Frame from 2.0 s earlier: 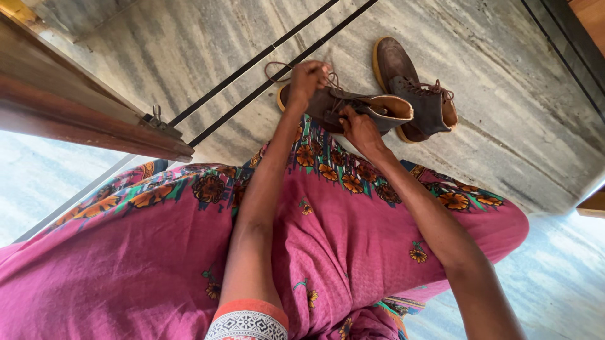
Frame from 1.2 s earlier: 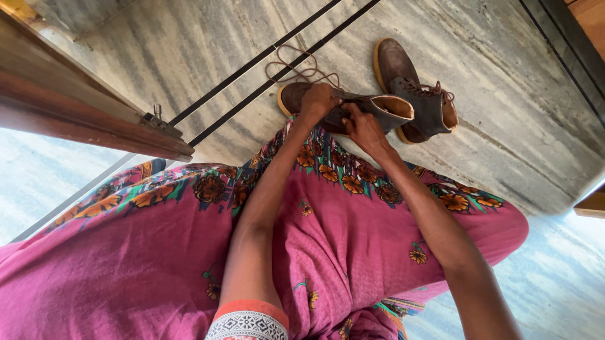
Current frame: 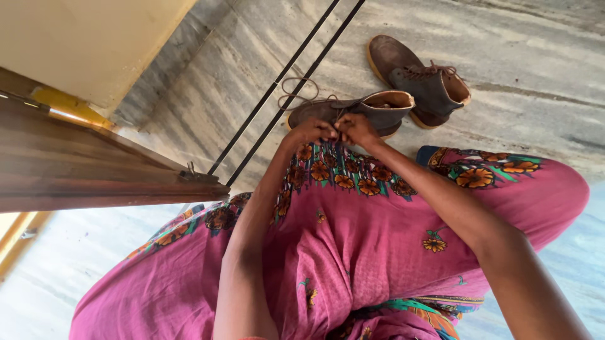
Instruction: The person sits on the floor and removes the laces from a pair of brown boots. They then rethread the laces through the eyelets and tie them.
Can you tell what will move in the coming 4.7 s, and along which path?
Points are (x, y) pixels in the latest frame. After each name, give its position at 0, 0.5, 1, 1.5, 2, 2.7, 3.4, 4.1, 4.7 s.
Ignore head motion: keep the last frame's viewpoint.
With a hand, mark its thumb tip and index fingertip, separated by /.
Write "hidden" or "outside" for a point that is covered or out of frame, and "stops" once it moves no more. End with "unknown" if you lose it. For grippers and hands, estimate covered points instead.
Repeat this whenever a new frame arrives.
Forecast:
brown leather boot: (354, 113) (343, 114) (343, 114) (343, 114) (343, 114) (343, 114) (341, 116) (339, 108) (339, 104)
brown shoelace: (320, 106) (329, 113) (327, 119) (325, 121) (323, 118) (319, 117) (319, 123) (313, 107) (321, 112)
left hand: (335, 134)/(336, 135) (329, 121)/(328, 127) (326, 153)/(327, 156) (324, 129)/(324, 136) (324, 156)/(325, 160) (307, 122)/(313, 127) (312, 113)/(313, 116) (323, 128)/(313, 124) (308, 105)/(301, 106)
right hand: (339, 125)/(338, 129) (326, 143)/(324, 148) (328, 134)/(328, 140) (320, 153)/(319, 156) (323, 129)/(324, 137) (328, 132)/(327, 138) (331, 140)/(333, 140) (344, 134)/(344, 131) (349, 126)/(348, 122)

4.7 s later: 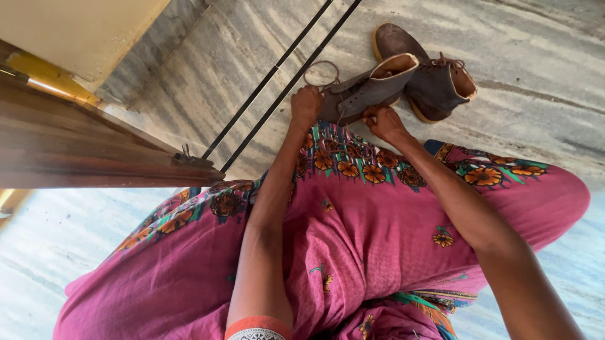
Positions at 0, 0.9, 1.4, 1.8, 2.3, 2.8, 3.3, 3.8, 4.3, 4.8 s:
brown shoelace: (337, 104) (335, 89) (337, 91) (346, 96) (365, 91) (428, 92) (394, 118) (384, 122) (384, 100) (382, 111)
left hand: (323, 95)/(316, 97) (338, 85)/(334, 85) (333, 81)/(330, 82) (332, 78)/(332, 80) (342, 83)/(344, 76) (345, 94)/(343, 98) (372, 79)/(367, 84) (386, 84)/(380, 90) (362, 97)/(369, 89) (373, 74)/(376, 76)
right hand: (366, 120)/(365, 116) (341, 115)/(344, 124) (354, 115)/(356, 122) (359, 92)/(357, 100) (401, 52)/(394, 66) (502, 17)/(485, 39) (374, 89)/(371, 79) (368, 100)/(368, 95) (392, 63)/(384, 70) (372, 94)/(370, 88)

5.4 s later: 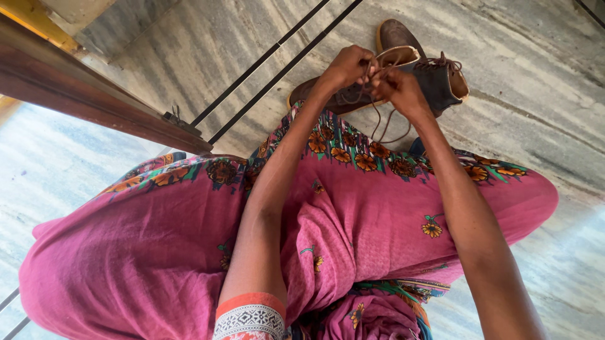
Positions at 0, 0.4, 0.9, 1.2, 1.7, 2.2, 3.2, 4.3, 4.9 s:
brown leather boot: (355, 91) (355, 91) (358, 88) (358, 86) (360, 86) (358, 82) (349, 103) stops
brown shoelace: (376, 100) (381, 110) (377, 95) (365, 113) (355, 123) (387, 100) outside (393, 64) (423, 2)
left hand: (373, 69)/(377, 69) (387, 69)/(394, 71) (344, 84)/(342, 84) (334, 88)/(336, 84) (340, 90)/(338, 85) (338, 87)/(337, 82) (361, 2)/(372, 0) (398, 6)/outside outside
right hand: (377, 83)/(375, 80) (370, 88)/(367, 94) (370, 83)/(371, 99) (363, 111)/(369, 121) (351, 138)/(360, 147) (396, 89)/(401, 107) outside (402, 11)/(395, 18) (437, 3)/(431, 14)

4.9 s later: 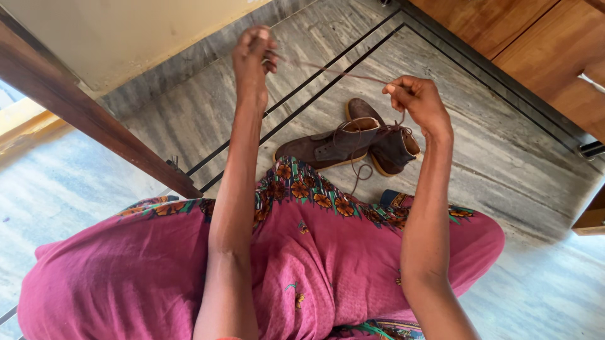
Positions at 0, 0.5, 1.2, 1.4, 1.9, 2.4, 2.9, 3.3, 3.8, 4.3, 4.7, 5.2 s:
brown shoelace: (378, 85) (366, 123) (410, 134) (381, 166) (359, 154) (361, 167) (346, 170) (343, 170) (349, 171) (364, 170) (364, 170) (341, 168)
left hand: (270, 36)/(274, 33) (364, 95)/(363, 98) (337, 91)/(337, 92) (351, 92)/(352, 93) (353, 89)/(357, 90) (349, 85)/(351, 83) (318, 138)/(320, 137) (324, 149)/(323, 147) (322, 147)/(323, 148) (322, 145)/(325, 146) (324, 149)/(325, 149) (312, 139)/(313, 141)
right hand: (388, 86)/(385, 93) (369, 94)/(369, 101) (417, 93)/(424, 92) (380, 92)/(381, 89) (359, 85)/(357, 82) (351, 96)/(349, 96) (335, 149)/(334, 152) (330, 151)/(333, 155) (328, 148)/(330, 153) (333, 152)/(330, 152) (331, 153)/(331, 152) (330, 147)/(331, 145)

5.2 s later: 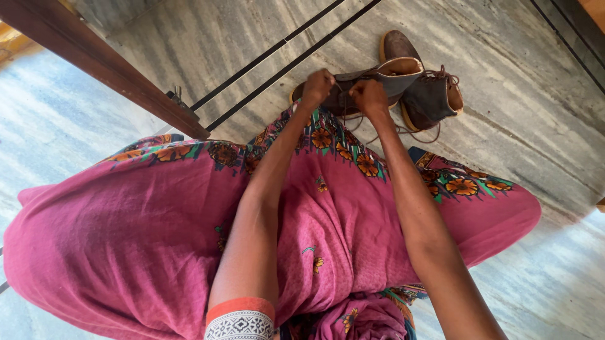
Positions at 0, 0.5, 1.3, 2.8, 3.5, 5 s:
brown shoelace: (359, 119) (355, 113) (396, 131) (391, 132) stops
left hand: (332, 80)/(332, 82) (350, 70)/(347, 73) (339, 87)/(341, 79) (343, 83)/(343, 80) stops
right hand: (352, 92)/(354, 90) (348, 80)/(347, 81) (344, 116)/(341, 116) (345, 85)/(345, 90) (347, 83)/(351, 85) (345, 88)/(350, 89)

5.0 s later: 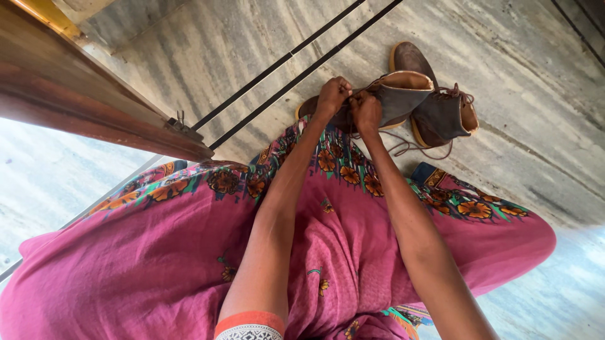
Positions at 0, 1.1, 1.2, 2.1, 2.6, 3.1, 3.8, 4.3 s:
brown leather boot: (371, 104) (376, 136) stops
brown shoelace: (397, 146) (356, 102) (355, 107) (366, 97) (368, 102) (370, 135) (368, 133) (360, 136)
left hand: (351, 91)/(348, 88) (381, 18)/(384, 16) (392, 21)/(397, 16) (424, 36)/(426, 29) (429, 26)/(424, 39) (449, 46)/(444, 41) (449, 47)/(443, 44) (442, 42)/(444, 35)
right hand: (351, 98)/(356, 99) (369, 74)/(373, 57) (376, 63)/(374, 60) (405, 55)/(399, 58) (434, 46)/(426, 51) (380, 139)/(381, 130) (374, 149)/(379, 139) (373, 143)/(373, 142)

